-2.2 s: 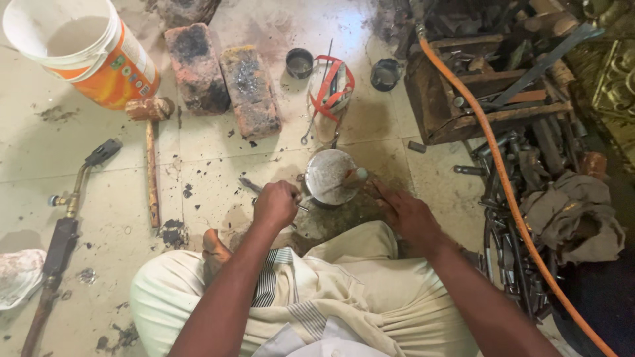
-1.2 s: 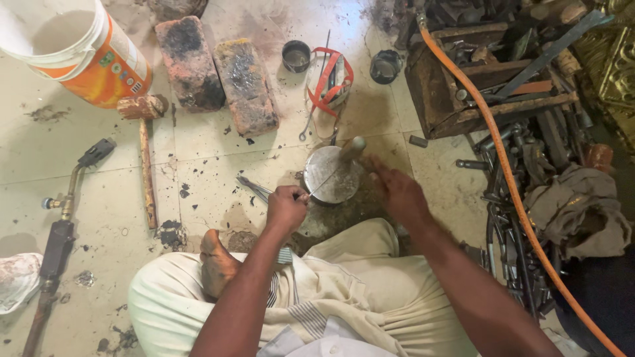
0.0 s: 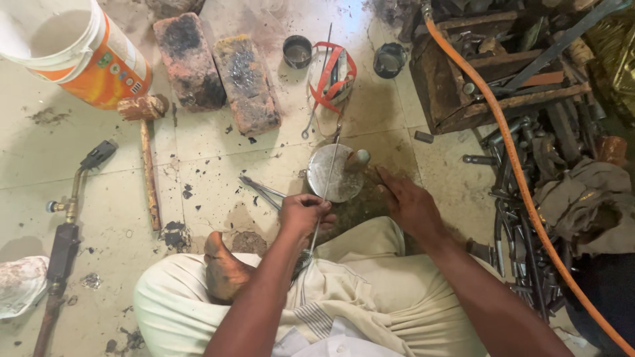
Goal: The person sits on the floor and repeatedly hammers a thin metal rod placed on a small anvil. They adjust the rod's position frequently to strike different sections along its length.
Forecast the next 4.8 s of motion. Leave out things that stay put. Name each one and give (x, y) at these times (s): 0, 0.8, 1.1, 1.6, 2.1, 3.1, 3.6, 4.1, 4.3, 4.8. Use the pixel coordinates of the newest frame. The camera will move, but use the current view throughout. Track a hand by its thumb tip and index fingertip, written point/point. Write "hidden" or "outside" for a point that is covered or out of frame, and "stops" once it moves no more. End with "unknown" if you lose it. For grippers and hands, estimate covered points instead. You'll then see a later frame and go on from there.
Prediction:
thin silver metal rod: (324, 198) (324, 211) (323, 219) (327, 197) (328, 190) (325, 177) (325, 179) (331, 179) stops
small steel-headed hammer: (377, 178) (357, 187) (357, 187) (353, 177) (358, 196) (353, 177) (366, 197) (386, 194) (382, 191) (360, 181)
left hand: (328, 203)/(326, 204) (330, 200)/(328, 203) (324, 229)/(326, 233) (333, 207)/(332, 210) (333, 203)/(336, 205) (332, 203)/(334, 207) (332, 205)/(335, 207) (336, 208)/(337, 209) stops
right hand: (381, 189)/(380, 167) (361, 201)/(355, 176) (360, 200)/(356, 175) (356, 191)/(352, 167) (361, 206)/(355, 182) (356, 190)/(351, 167) (368, 208)/(359, 185) (388, 206)/(384, 181) (385, 205)/(381, 179) (362, 193)/(357, 168)

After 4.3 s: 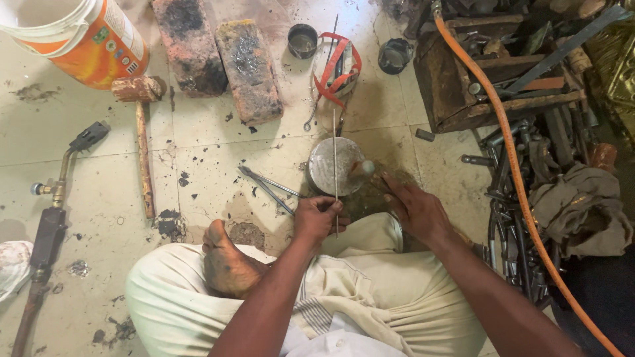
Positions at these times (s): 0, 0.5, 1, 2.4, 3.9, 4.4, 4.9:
thin silver metal rod: (335, 173) (334, 173) (331, 181) (316, 197) (319, 199) (334, 188) (332, 176)
small steel-headed hammer: (387, 186) (366, 175) (387, 189) (395, 175) (420, 193) (414, 181) (364, 172)
left hand: (341, 202)/(342, 203) (339, 200)/(340, 203) (336, 207)/(336, 204) (308, 209)/(305, 206) (323, 195)/(320, 199) (343, 193)/(338, 199) (344, 198)/(333, 202)
right hand: (389, 200)/(386, 174) (368, 187)/(364, 161) (388, 202)/(384, 178) (396, 185)/(394, 160) (416, 181)/(409, 177) (402, 176)/(407, 159) (366, 189)/(357, 161)

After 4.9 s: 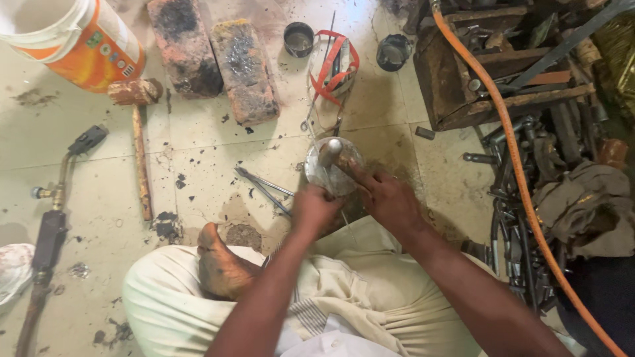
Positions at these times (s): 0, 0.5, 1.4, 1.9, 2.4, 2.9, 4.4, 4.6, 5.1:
thin silver metal rod: (327, 177) (328, 171) (294, 145) (284, 144) (281, 144) (305, 179) (336, 256) (329, 254) (318, 254)
small steel-headed hammer: (357, 174) (356, 171) (371, 184) (375, 189) (416, 185) (418, 196) (428, 216) stops
left hand: (339, 200)/(329, 203) (314, 146)/(311, 139) (266, 122)/(258, 120) (255, 123)/(249, 121) (252, 122)/(243, 121) (290, 155)/(287, 149) (340, 264)/(346, 260) (341, 270)/(341, 260) (332, 269)/(329, 265)
right hand: (359, 190)/(350, 162) (357, 187)/(352, 162) (372, 197)/(362, 174) (373, 200)/(365, 178) (410, 194)/(412, 170) (394, 205)/(384, 187) (361, 318)/(363, 298) (357, 305)/(348, 307) (347, 298)/(341, 300)

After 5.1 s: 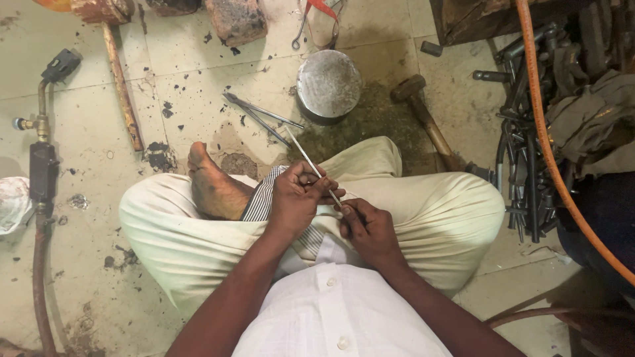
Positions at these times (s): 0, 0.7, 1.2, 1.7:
thin silver metal rod: (314, 167) (309, 169) (308, 163) (293, 161)
left hand: (328, 180)/(324, 176) (323, 179)/(321, 177) (318, 170)/(317, 163) (253, 99)/(265, 104)
right hand: (343, 208)/(338, 212) (340, 207)/(337, 211) (345, 207)/(336, 214) (343, 230)/(330, 229)

